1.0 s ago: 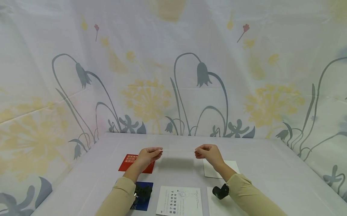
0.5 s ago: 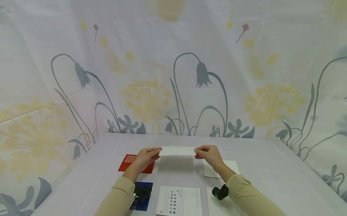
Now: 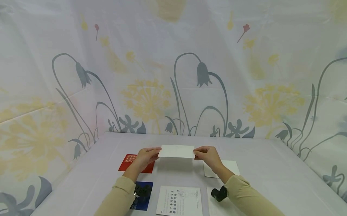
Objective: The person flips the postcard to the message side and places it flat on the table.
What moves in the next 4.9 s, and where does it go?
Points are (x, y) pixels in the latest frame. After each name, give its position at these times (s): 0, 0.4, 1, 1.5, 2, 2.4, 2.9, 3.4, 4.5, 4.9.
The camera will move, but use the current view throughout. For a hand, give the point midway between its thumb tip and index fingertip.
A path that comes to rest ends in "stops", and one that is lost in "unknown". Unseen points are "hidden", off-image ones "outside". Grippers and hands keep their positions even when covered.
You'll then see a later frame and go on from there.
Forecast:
white postcard: (177, 151) (177, 152) (178, 154) (176, 157) (176, 162) stops
left hand: (162, 149) (163, 150) (163, 151) (163, 156) (163, 160) (163, 162) (163, 162) (163, 159) (164, 171) (164, 182)
right hand: (195, 151) (195, 152) (195, 153) (194, 158) (193, 162) (193, 165) (193, 166) (191, 162) (186, 175) (187, 185)

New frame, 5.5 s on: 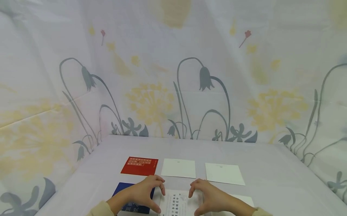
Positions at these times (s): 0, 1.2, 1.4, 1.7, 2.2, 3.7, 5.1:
white postcard with black lettering: (181, 204) (181, 202) (182, 199) (181, 191) (181, 181) (179, 186) (178, 195)
left hand: (165, 201) (167, 204) (167, 202) (167, 193) (164, 175) (162, 180) (162, 188)
right hand: (193, 205) (195, 205) (195, 197) (197, 183) (201, 177) (200, 186) (196, 191)

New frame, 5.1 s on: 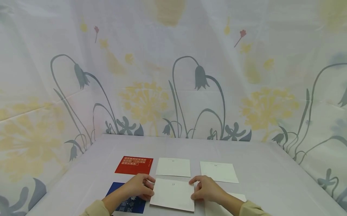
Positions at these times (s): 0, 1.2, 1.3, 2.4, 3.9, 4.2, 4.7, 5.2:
white postcard with black lettering: (173, 194) (172, 197) (172, 197) (160, 193) stops
left hand: (157, 187) (156, 187) (156, 186) (142, 172) (125, 162) (127, 163) (126, 166) (125, 166)
right hand: (191, 190) (190, 192) (189, 191) (173, 177) (149, 167) (148, 166) (147, 167) (148, 169)

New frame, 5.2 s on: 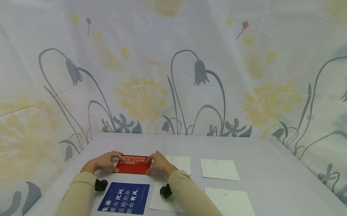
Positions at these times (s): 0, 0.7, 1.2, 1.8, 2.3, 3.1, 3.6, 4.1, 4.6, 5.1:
red postcard with white back: (133, 164) (133, 164) (133, 162) (134, 159) (134, 156) (132, 154) (131, 153) (131, 154) (131, 155) (133, 156)
left hand: (124, 166) (124, 164) (123, 160) (122, 153) (122, 155) (119, 154) stops
right hand: (148, 169) (147, 168) (148, 165) (151, 158) (153, 150) (149, 155) (151, 153) (152, 154) (149, 157) (151, 159)

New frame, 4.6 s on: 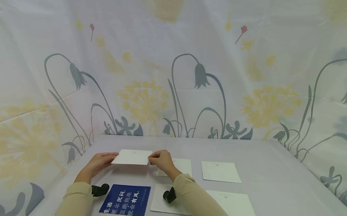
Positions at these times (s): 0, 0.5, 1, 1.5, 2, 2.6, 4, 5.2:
red postcard with white back: (132, 157) (134, 158) (133, 160) (134, 163) stops
blue postcard with white back: (126, 199) (126, 199) (126, 199) (126, 199) (126, 199) (126, 199) (124, 199) (125, 191)
left hand: (120, 154) (121, 155) (120, 159) (120, 161) (119, 163) (117, 160) (112, 197) (114, 181)
right hand: (150, 158) (152, 161) (152, 161) (152, 163) (152, 164) (149, 166) (142, 204) (139, 183)

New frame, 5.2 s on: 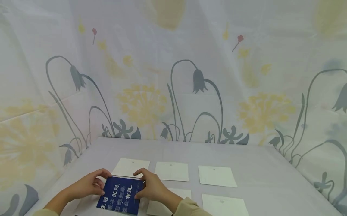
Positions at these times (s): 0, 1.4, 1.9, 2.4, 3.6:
blue postcard with white back: (121, 194) (122, 176) (121, 178) (123, 182) (120, 194)
left hand: (111, 184) (104, 174) (107, 173) (108, 177) (105, 191)
right hand: (136, 186) (142, 174) (141, 178) (143, 178) (142, 188)

